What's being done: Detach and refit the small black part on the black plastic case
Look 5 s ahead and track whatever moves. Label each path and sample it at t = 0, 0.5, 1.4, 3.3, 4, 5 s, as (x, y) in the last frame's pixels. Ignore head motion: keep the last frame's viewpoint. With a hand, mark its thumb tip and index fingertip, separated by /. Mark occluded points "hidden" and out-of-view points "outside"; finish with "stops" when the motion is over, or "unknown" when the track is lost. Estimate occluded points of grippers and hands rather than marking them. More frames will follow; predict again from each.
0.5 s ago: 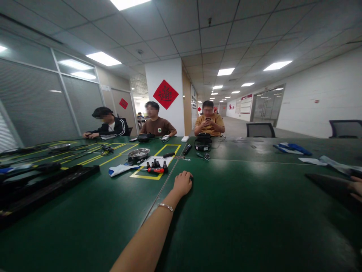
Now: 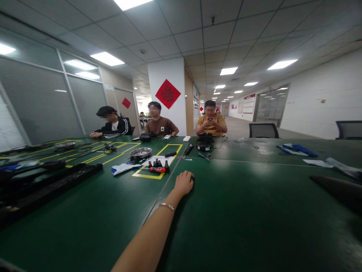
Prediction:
glossy black plastic case: (343, 193) (343, 193) (343, 193) hidden (222, 220) (223, 218)
small black plastic part: hidden (273, 152) (181, 227) stops
left hand: (191, 180)/(193, 178) (191, 180)/(193, 178) (179, 170)/(184, 172) (184, 167)/(190, 172) (187, 171)/(189, 173) (188, 174)/(190, 176)

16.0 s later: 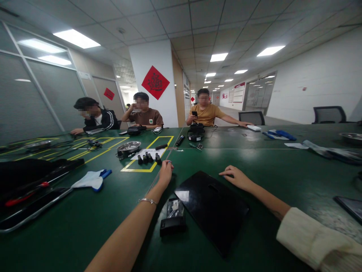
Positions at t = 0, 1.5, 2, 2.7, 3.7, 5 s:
glossy black plastic case: (213, 208) (213, 208) (213, 208) (213, 192) (238, 225) (217, 178)
small black plastic part: (174, 216) (211, 167) (207, 174) (221, 177) (231, 198) (230, 183)
left hand: (170, 163)/(171, 163) (172, 163)/(174, 164) (172, 163)/(174, 165) (176, 165)/(178, 165) (222, 180)/(222, 179) (200, 167)/(199, 177)
right hand: (225, 175)/(219, 174) (210, 170)/(202, 162) (208, 176)/(201, 172) (221, 164)/(216, 161) (230, 179)/(223, 178) (227, 175)/(227, 174)

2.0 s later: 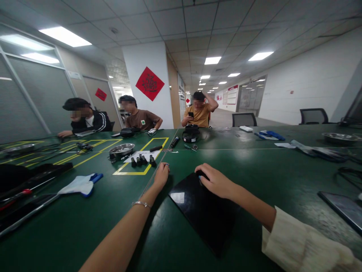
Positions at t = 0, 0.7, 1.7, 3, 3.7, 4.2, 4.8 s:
glossy black plastic case: (204, 209) (206, 193) (227, 223) (210, 179) (211, 182) (210, 181) (205, 182)
small black plastic part: (202, 175) (215, 177) (224, 198) (224, 183) (225, 186) (222, 184) (218, 182)
left hand: (167, 165)/(168, 167) (170, 167)/(172, 167) (216, 181)/(216, 180) (195, 169)/(194, 179) (201, 175)/(196, 188) stops
right hand: (202, 177)/(195, 173) (215, 165)/(210, 162) (223, 179)/(216, 178) (221, 176)/(220, 174) (221, 176)/(220, 176) (221, 178)/(217, 172) (222, 177)/(218, 169)

